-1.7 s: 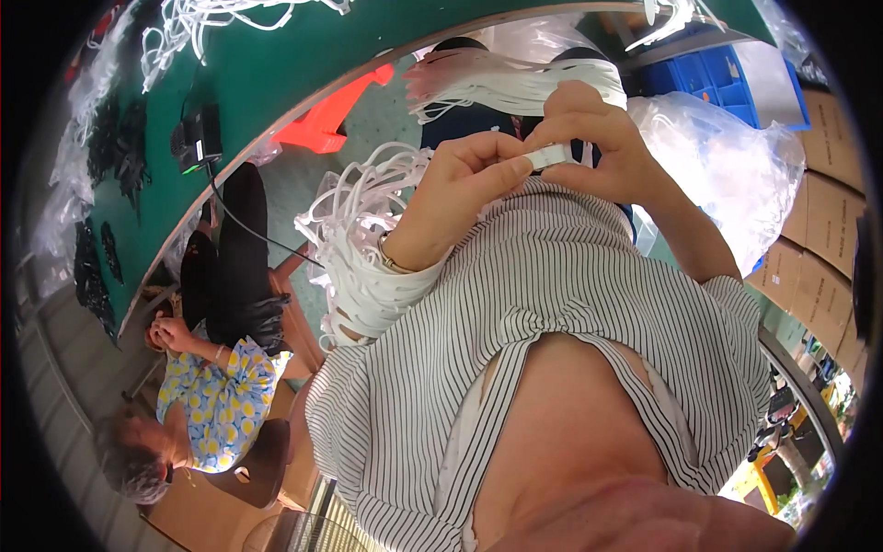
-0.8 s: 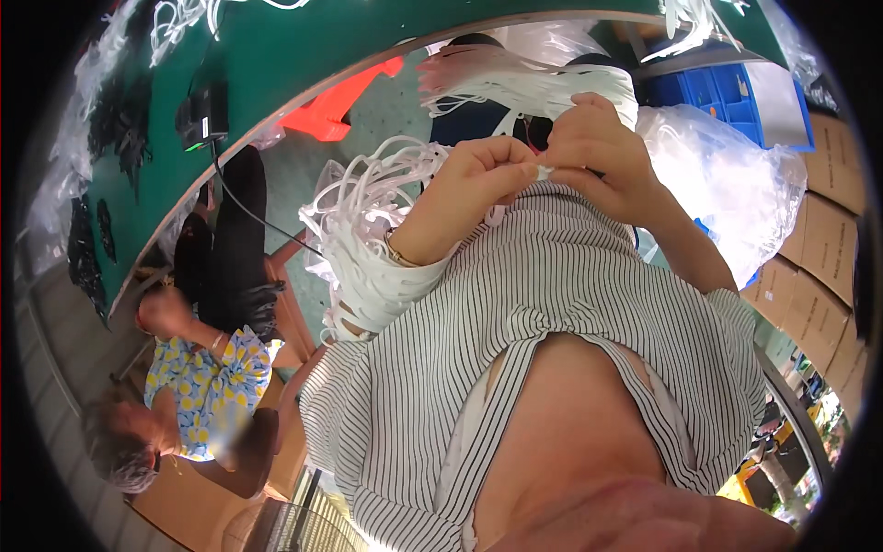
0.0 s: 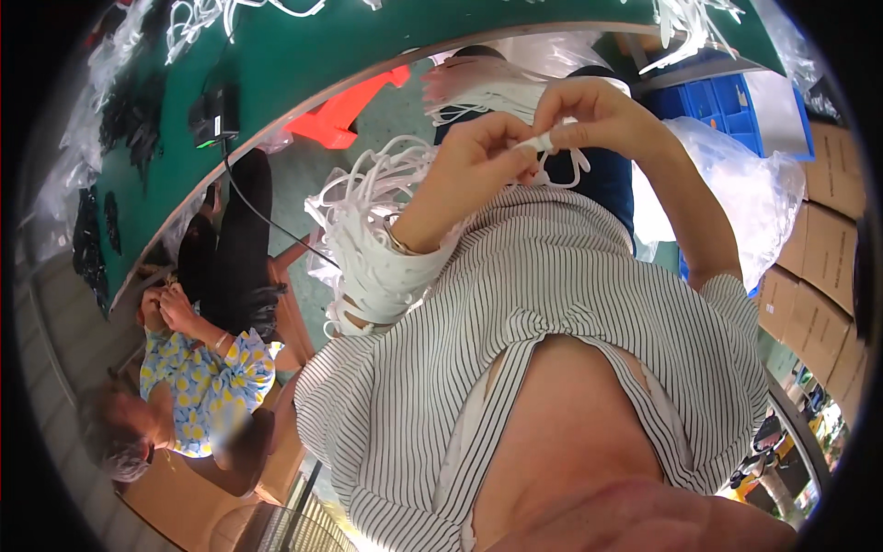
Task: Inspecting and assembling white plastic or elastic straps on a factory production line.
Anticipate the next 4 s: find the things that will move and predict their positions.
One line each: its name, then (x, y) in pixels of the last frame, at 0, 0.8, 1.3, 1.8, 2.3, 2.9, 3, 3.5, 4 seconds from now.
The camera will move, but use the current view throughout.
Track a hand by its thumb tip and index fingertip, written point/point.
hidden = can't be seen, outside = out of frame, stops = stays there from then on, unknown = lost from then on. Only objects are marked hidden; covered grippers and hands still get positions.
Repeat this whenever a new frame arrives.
white goggle frame with strap: (552, 155) (461, 125) (349, 185) hidden hidden hidden hidden hidden hidden
white plastic goggle frame: hidden hidden hidden hidden outside (476, 123) (502, 161) (564, 204) (590, 184)
white elastic strap: hidden hidden hidden hidden hidden hidden hidden (595, 121) (619, 135)
bunch of white goggle frames: (378, 237) (386, 240) (389, 238) (371, 225) (372, 233) (392, 240) (395, 241) (412, 214) (424, 208)
left hand: (527, 152)/(535, 143) (425, 97)/(464, 87) (576, 216)/(591, 202) (543, 174)/(557, 161) (469, 98)/(468, 73) (410, 121)/(431, 103) (430, 147)/(454, 126) (540, 179)/(552, 176) (592, 153)/(604, 150)
right hand: (555, 140)/(542, 129) (470, 173)/(440, 140) (381, 180)/(398, 159) outside unknown

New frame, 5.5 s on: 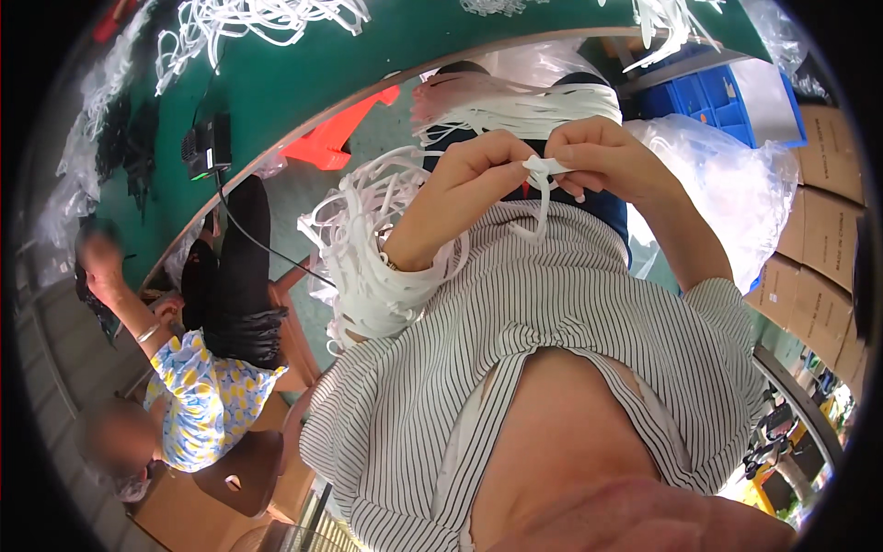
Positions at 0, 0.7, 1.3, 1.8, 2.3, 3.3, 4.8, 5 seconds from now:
white plastic goggle frame: (535, 204) (496, 176) (462, 211) (472, 226) (473, 223) (470, 212) (465, 200) (472, 205)
white elastic strap: (541, 167) (512, 139) (501, 158) (508, 171) (512, 165) (517, 161) (496, 155) (496, 170)
bunch of white goggle frames: (375, 248) (370, 248) (368, 263) (375, 268) (378, 264) (366, 263) (365, 272) (365, 272)
left hand: (525, 167)/(536, 171) (493, 152)/(499, 147) (470, 174)/(475, 181) (470, 193)/(474, 204) (469, 192)/(474, 200) (488, 191)/(487, 194) (476, 179)/(481, 183) (477, 179)/(479, 182)
right hand: (563, 149)/(560, 173) (533, 115)/(531, 115) (529, 143)/(528, 142) (549, 161)/(545, 148) (544, 138)/(541, 135) (525, 131)/(518, 124) (470, 102)/(464, 95) (492, 147)/(487, 140)

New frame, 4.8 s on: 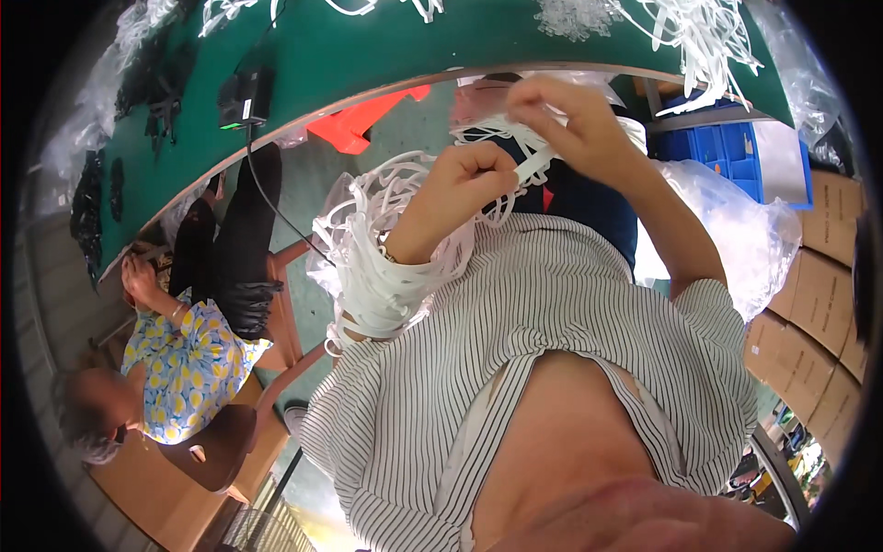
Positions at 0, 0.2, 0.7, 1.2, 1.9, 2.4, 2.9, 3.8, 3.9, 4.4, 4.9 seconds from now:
white plastic goggle frame: (497, 200) (503, 205) (508, 213) (507, 223) (518, 190) (520, 184) (517, 182) (513, 193) (514, 194) (514, 189) (520, 219)
white elastic strap: (534, 163) (531, 177) (541, 188) (546, 199) (542, 190) (536, 173) (531, 172) (531, 183) stops
left hand: (511, 181)/(514, 186) (512, 182)/(513, 185) (522, 192)/(519, 192) (522, 201)/(520, 204) (526, 191)/(536, 167) (530, 186)/(533, 172) (528, 178)/(526, 174) (531, 197)/(517, 190) (530, 200)/(518, 192) (519, 190)/(514, 180) (529, 209)/(526, 204)
right hand: (521, 110)/(516, 103) (532, 155)/(528, 148) (548, 172)/(539, 162) (554, 188)/(543, 183) (548, 186)/(554, 192) (548, 170)/(548, 164) (544, 172)/(547, 162) (547, 186)/(547, 183) (547, 187)/(548, 185) (542, 183)/(553, 190) (547, 191)/(551, 198)

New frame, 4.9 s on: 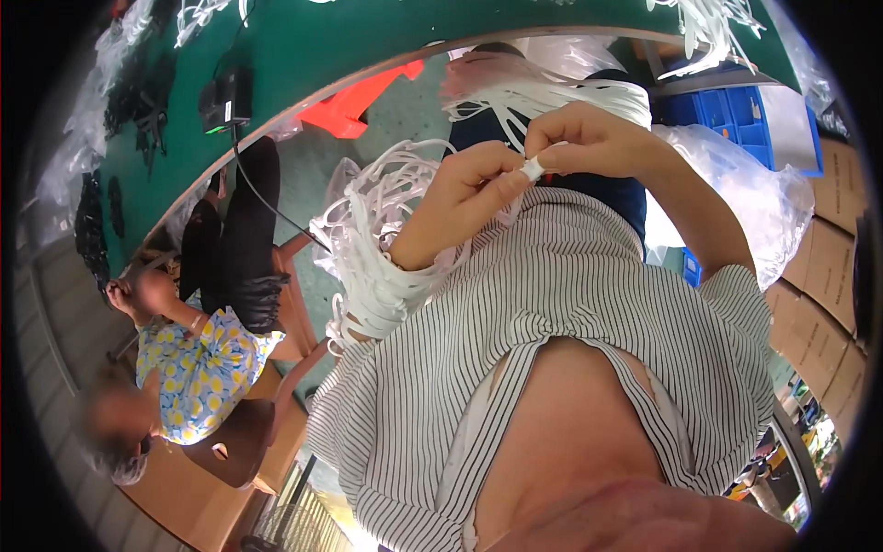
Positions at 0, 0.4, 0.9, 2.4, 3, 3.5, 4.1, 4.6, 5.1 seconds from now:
white plastic goggle frame: (516, 196) (505, 197) (495, 203) (696, 58) (534, 124) (518, 121) (500, 123) (533, 118) (525, 129)
white elastic strap: (528, 163) (517, 154) (529, 149) (559, 141) (510, 97) (491, 106) (477, 137) (495, 140) (508, 143)
bunch of white goggle frames: (382, 246) (388, 240) (387, 242) (401, 233) (391, 238) stops
left hand: (525, 185)/(522, 179) (501, 161)/(518, 169) (484, 152)/(500, 152) (380, 91)/(402, 74) (441, 69)/(483, 81) (443, 89)/(464, 91) (455, 91)/(468, 92) (456, 94)/(481, 107) (496, 117)/(510, 114)
right hand: (543, 165)/(548, 172) (532, 158)/(524, 144) (559, 126)/(526, 143) (798, 170)/(780, 154) (633, 128)/(607, 124) (595, 113)/(574, 105) (523, 141)/(519, 62) (555, 153)/(551, 76) (550, 165)/(535, 87)

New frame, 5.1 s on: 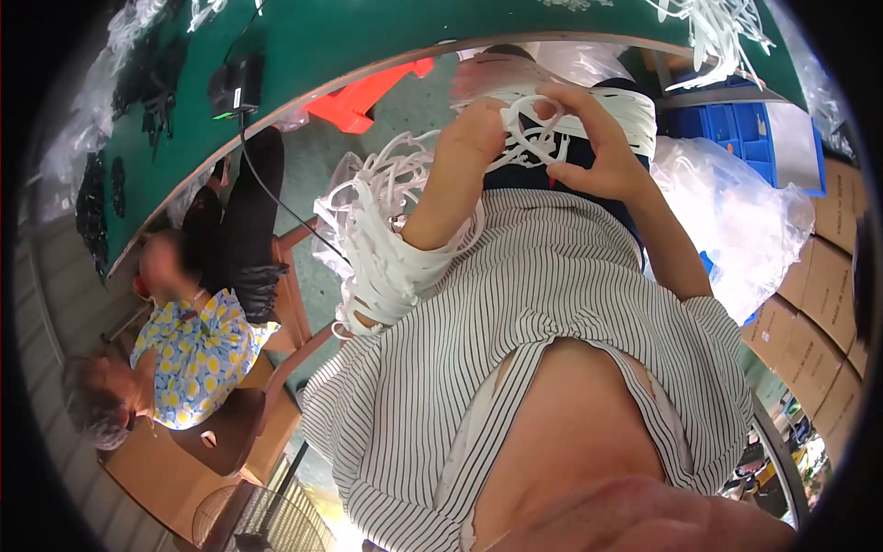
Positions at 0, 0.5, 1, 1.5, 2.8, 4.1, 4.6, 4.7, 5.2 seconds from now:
white plastic goggle frame: (531, 132) (528, 138) (564, 144) (588, 169) (572, 159) (600, 162) (592, 168) (594, 170) (584, 182)
white elastic strap: (513, 145) (519, 133) (535, 135) (546, 152) (554, 160) (563, 145) (561, 155) (563, 159) (559, 199)
bunch of white goggle frames: (393, 235) (395, 241) (381, 240) (373, 240) (376, 221) (419, 155) (418, 151) (420, 150) (435, 145)
left hand: (504, 119)/(517, 117) (505, 115)/(503, 118) (507, 137)/(519, 153) (516, 158)/(512, 157) (528, 140)/(529, 155) (530, 18)/(533, 6) (550, 27)/(555, 11) (553, 33)/(562, 17) (546, 29)/(555, 14)
right hand: (554, 169)/(543, 92) (525, 154)/(521, 103) (562, 159)/(546, 110) (574, 157)/(567, 154) (585, 163)/(585, 168) (598, 156)/(597, 160) (596, 164)/(598, 169) (596, 169)/(599, 174) (588, 217)/(591, 210)

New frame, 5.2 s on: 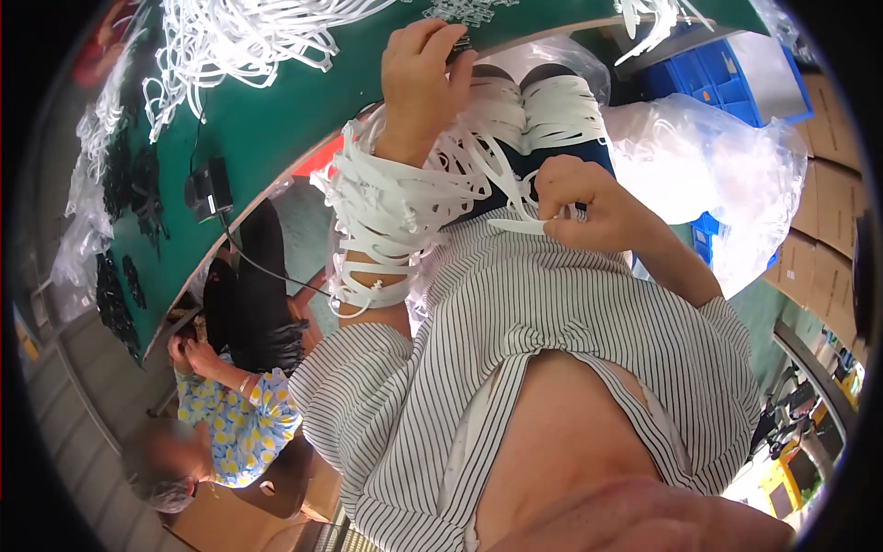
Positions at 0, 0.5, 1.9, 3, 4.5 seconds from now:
white plastic goggle frame: (541, 197) (555, 209) (592, 189) (575, 195) (546, 188)
white elastic strap: (520, 221) (536, 234) (550, 210) (553, 222) (525, 194)
bunch of white goggle frames: (397, 200) (425, 181) (389, 270) (387, 267) (380, 283)
small clear plastic buckle: hidden hidden (555, 191) (552, 217) (525, 191)
left hand: (466, 50)/(467, 33) (523, 99)/(519, 95) (546, 193)/(551, 176) (545, 230)/(546, 228) (515, 195)/(517, 200)
right hand: (552, 230)/(555, 223) (569, 246)/(575, 242) (578, 196)/(583, 190) (567, 204)/(569, 200) (537, 191)/(536, 182)

